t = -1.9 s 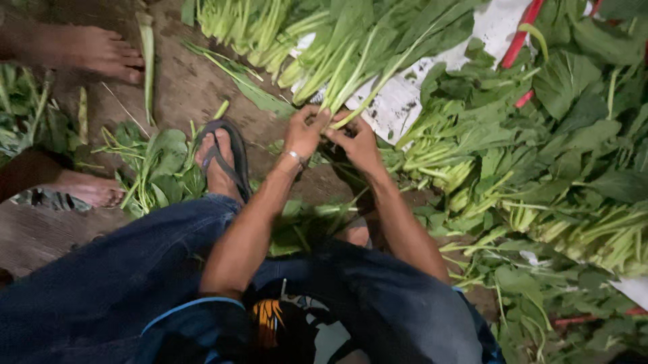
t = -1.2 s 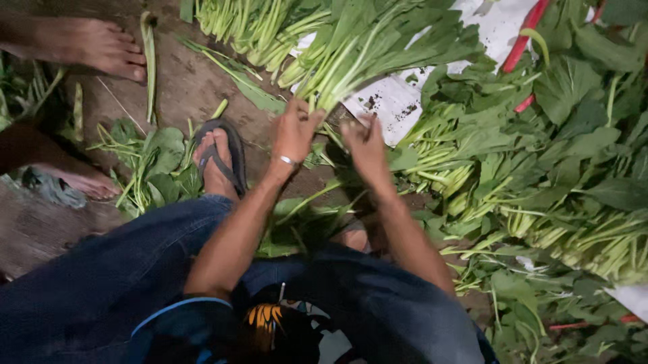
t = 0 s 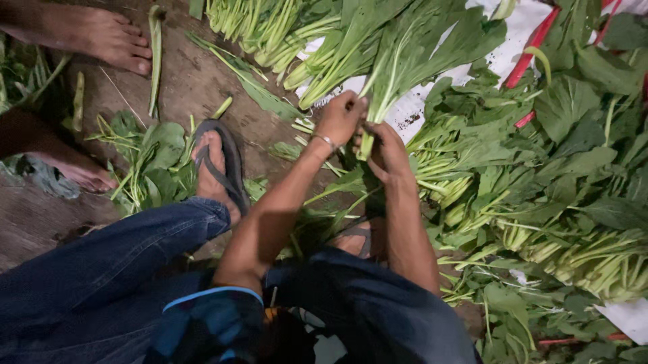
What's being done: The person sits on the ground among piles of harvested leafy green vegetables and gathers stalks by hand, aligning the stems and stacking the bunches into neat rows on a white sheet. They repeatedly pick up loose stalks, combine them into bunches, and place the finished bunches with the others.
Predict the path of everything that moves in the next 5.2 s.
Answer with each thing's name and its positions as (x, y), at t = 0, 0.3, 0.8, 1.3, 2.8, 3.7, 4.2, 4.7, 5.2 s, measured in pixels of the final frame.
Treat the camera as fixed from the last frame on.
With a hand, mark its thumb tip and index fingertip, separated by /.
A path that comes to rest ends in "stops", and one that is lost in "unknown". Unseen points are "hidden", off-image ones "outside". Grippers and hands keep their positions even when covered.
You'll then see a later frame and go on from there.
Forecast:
large bunch of leafy greens: (410, 63) (422, 65) (418, 61) (410, 68) (454, 82) (494, 127) (512, 101) (315, 0) (331, 8)
left hand: (362, 98)/(359, 106) (280, 166)/(282, 162) (305, 101)/(298, 73) (324, 95)/(321, 67) (331, 121)/(320, 109) (380, 140)/(368, 102) (303, 64)/(272, 35) outside (279, 19)/(274, 39)
right hand: (370, 123)/(364, 120) (378, 112)/(374, 106) (332, 101)/(335, 93) (346, 106)/(338, 97) (380, 127)/(387, 121) (404, 155)/(412, 134) (470, 129)/(465, 110) (284, 59)/(299, 51) (323, 45)/(314, 51)

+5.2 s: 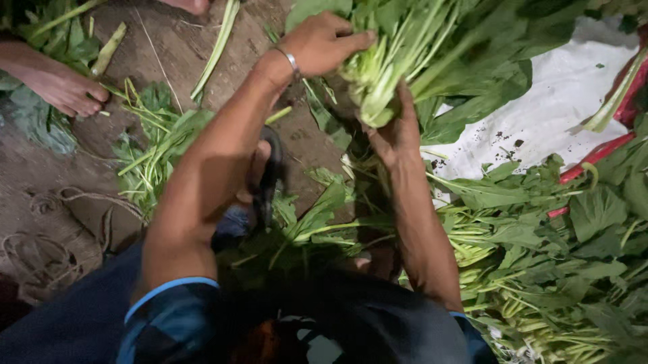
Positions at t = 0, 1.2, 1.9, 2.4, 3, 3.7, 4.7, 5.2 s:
large bunch of leafy greens: (420, 45) (416, 97) (458, 76) (343, 188) (634, 206) outside outside outside
left hand: (366, 40)/(346, 51) (390, 133)/(378, 108) (382, 136)/(379, 88) (329, 138)/(326, 140) (605, 276)/(615, 209) outside unknown
right hand: (400, 80)/(380, 75) (405, 159)/(393, 138) (406, 175)/(419, 149) (381, 147)/(389, 129) (466, 199)/(461, 176) outside outside outside

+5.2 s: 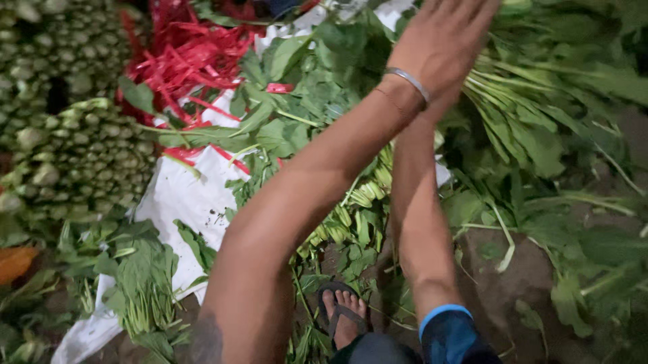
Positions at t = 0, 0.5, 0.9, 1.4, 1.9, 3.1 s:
large bunch of leafy greens: (521, 91) (537, 111) (532, 179) (543, 189) (547, 189) (534, 175)
left hand: (476, 39)/outside (474, 88)/(489, 36) (467, 166)/(480, 120) (474, 181)/(486, 131) (479, 180)/(494, 133) (467, 169)/(479, 120)
right hand: (458, 45)/(461, 21) (465, 90)/(464, 57) (457, 162)/(456, 128) (467, 171)/(460, 136) (463, 170)/(462, 138) (447, 160)/(442, 138)

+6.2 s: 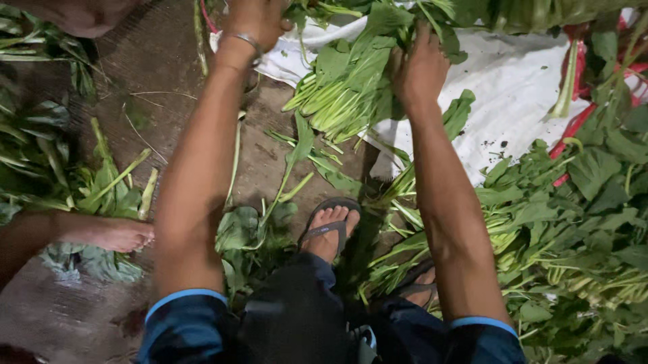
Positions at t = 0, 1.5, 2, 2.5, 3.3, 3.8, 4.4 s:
bunch of thin-stemmed leafy greens: (349, 86) (349, 86) (349, 86) (349, 86) (349, 86) (364, 94) (384, 100)
small handful of leafy greens: hidden (439, 133) (458, 143) (430, 129) (406, 87) hidden hidden
right hand: (394, 41)/(417, 13) (422, 184)/(410, 183) (446, 193)/(442, 199) (411, 178)/(404, 172) (371, 121)/(367, 121) (355, 122)/(350, 125) (390, 116)/(364, 109)

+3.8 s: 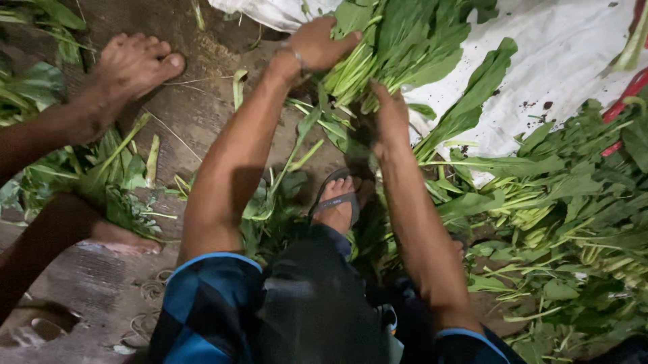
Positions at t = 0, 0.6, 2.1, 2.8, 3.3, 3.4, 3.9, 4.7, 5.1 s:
bunch of thin-stemmed leafy greens: (385, 49) (410, 56) (423, 82) (424, 80) (402, 73) (404, 75) (415, 95) (412, 100) (416, 103)
left hand: (370, 32)/(341, 14) (398, 41)/(392, 66) (352, 153)/(340, 128) (280, 117)/(291, 107) (368, 102)/(365, 105) (365, 88)/(367, 91) (348, 104)/(367, 102) (372, 124)/(384, 123) (359, 97)/(362, 84)
right hand: (373, 83)/(368, 87) (415, 75)/(384, 67) (420, 104)/(400, 97) (420, 111)/(390, 90) (375, 118)/(385, 94) (362, 118)/(391, 87) (322, 177)/(409, 93) (399, 106)/(408, 109) (379, 110)/(389, 83)

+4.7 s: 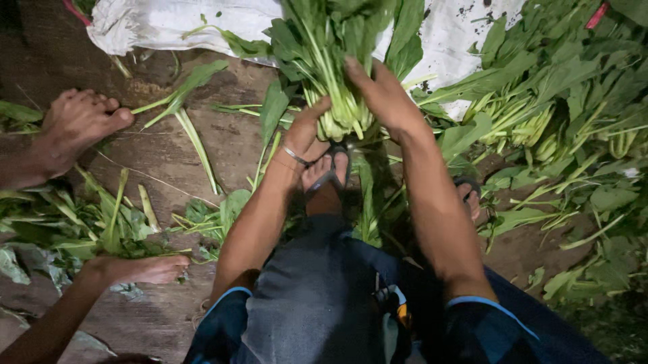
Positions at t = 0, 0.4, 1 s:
bunch of thin-stemmed leafy greens: (334, 56) (327, 61) outside
left hand: (331, 97)/(346, 91) (314, 76)/(314, 62) (359, 78)/(362, 51)
right hand: (344, 68)/(363, 68) (321, 80)/(328, 50) (365, 27)/(335, 30)

